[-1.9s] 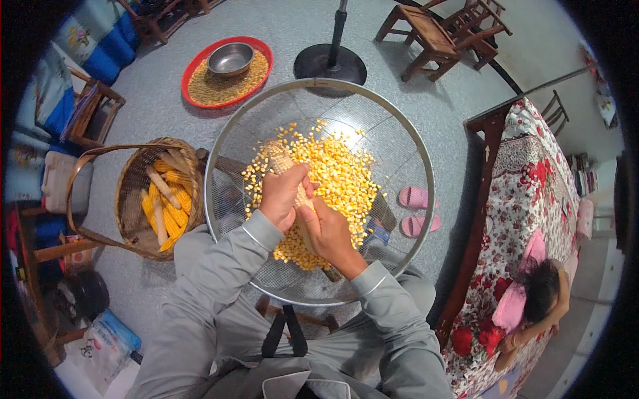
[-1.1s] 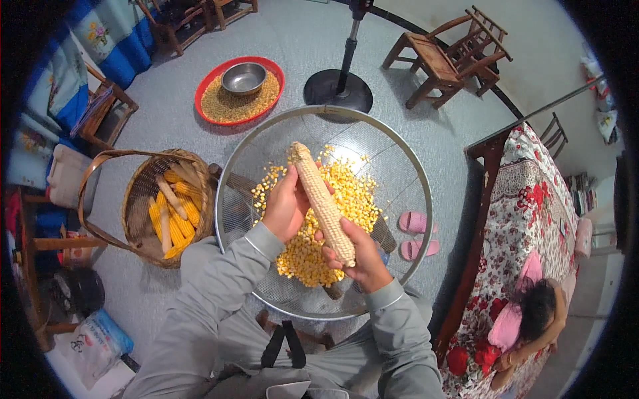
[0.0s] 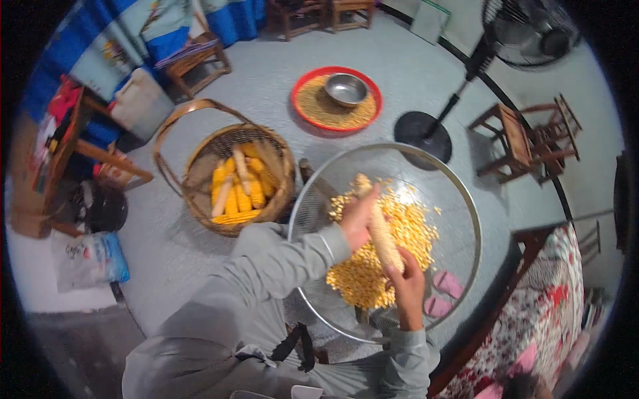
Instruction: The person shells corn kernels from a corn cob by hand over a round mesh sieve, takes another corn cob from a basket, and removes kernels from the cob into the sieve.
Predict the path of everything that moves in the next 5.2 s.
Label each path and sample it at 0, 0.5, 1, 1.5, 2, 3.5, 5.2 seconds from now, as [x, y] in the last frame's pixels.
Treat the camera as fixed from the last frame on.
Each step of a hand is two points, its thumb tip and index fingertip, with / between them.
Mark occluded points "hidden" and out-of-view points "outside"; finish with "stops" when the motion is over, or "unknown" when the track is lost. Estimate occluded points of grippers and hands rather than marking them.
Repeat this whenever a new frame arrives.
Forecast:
pale shelled corn cob: [380, 227] [380, 219] [240, 174] [261, 180] stops
yellow ear of corn: [236, 216] [236, 216] [236, 216] [260, 216] [241, 164] [416, 245] [435, 248]
left hand: [374, 184]/[378, 195] [385, 216]/[381, 210] [241, 162]/[239, 159] [248, 217]/[246, 213] [244, 179]/[239, 176] [408, 250]/[412, 239] [403, 287]/[412, 276]
right hand: [390, 265]/[396, 249] [403, 253]/[393, 240] [410, 257]/[404, 247] [404, 262]/[400, 255] [403, 259]/[397, 251] [429, 238]/[415, 230] [445, 239]/[437, 235]

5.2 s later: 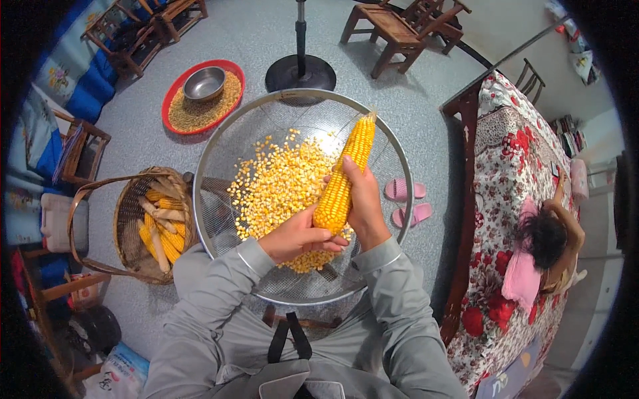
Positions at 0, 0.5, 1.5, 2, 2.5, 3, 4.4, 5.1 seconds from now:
left hand: [332, 231]/[341, 213] [322, 229]/[338, 207] [320, 224]/[335, 201] [319, 218]/[335, 201] [316, 226]/[334, 202] [320, 218]/[333, 204] [323, 226]/[335, 204] [319, 228]/[330, 204]

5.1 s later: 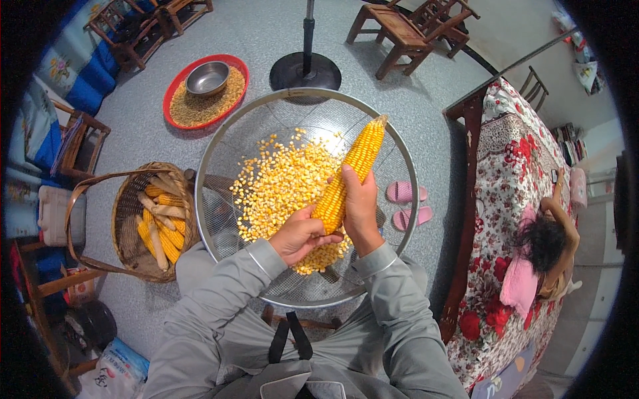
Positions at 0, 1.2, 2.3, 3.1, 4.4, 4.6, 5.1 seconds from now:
left hand: [324, 230]/[336, 206] [324, 226]/[337, 208] [324, 216]/[336, 202] [319, 221]/[331, 205] [332, 219]/[340, 216] stops
right hand: [347, 167]/[347, 164] [348, 165]/[347, 163] [365, 164]/[361, 163] [356, 165]/[354, 164] [355, 165]/[352, 164] stops

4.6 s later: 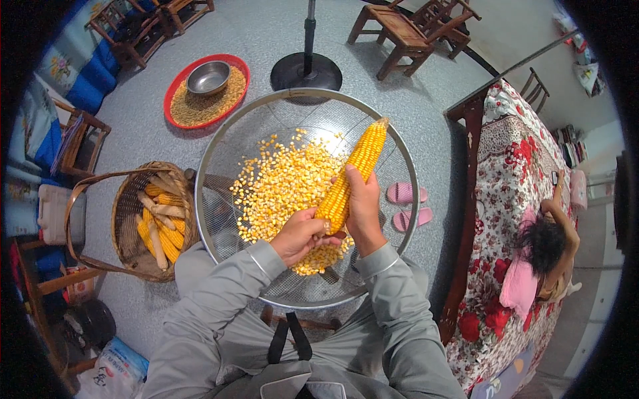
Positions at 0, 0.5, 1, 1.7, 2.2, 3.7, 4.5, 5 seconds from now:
right hand: [350, 168]/[351, 163] [350, 166]/[348, 166] [336, 172]/[344, 171] [341, 170]/[345, 169] [337, 170]/[343, 169] [337, 171]/[344, 170] [338, 170]/[345, 168] [346, 166]/[346, 167]

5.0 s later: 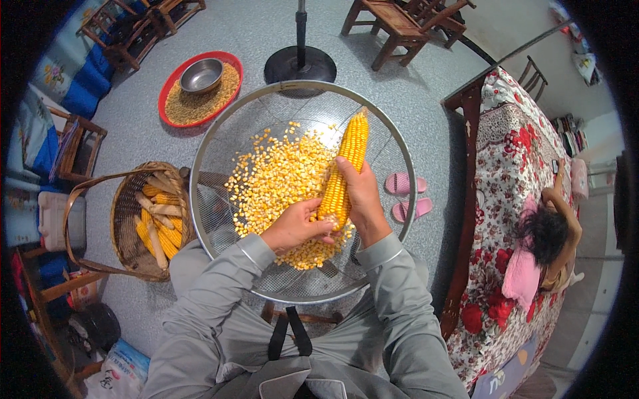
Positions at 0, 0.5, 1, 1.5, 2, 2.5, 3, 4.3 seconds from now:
left hand: [334, 223]/[337, 208] [335, 224]/[333, 214] [336, 221]/[336, 212] [335, 221]/[335, 210] [331, 220]/[336, 206] [323, 209]/[333, 204] [324, 211]/[334, 195] [318, 208]/[329, 190]
right hand: [340, 158]/[341, 159] [329, 165]/[332, 162] [328, 165]/[332, 162] [329, 164]/[332, 162] [336, 159]/[333, 158] [335, 158]/[332, 157] [350, 158]/[340, 156] [344, 155]/[340, 154]

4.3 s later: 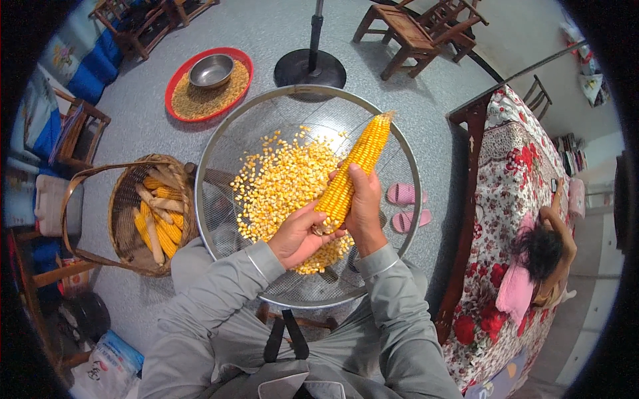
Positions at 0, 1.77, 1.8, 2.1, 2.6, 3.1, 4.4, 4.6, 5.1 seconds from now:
yellow ear of corn: [353, 173] [345, 175] [346, 175] [350, 177] [345, 179] [344, 174] [341, 175] [334, 179] [335, 175]
left hand: [325, 214]/[336, 197] [334, 222]/[338, 210] [335, 223]/[339, 210] [335, 217]/[341, 206] [332, 212]/[340, 208] [335, 224]/[340, 210] [337, 225]/[340, 214] [337, 223]/[339, 215] [336, 231]/[340, 215]
right hand: [355, 164]/[350, 162] [343, 168]/[342, 166] [343, 167]/[343, 166] [347, 166]/[347, 164] [345, 167]/[342, 164] [344, 166]/[340, 164] [335, 172]/[335, 166] [329, 174]/[331, 168] [327, 174]/[329, 168]

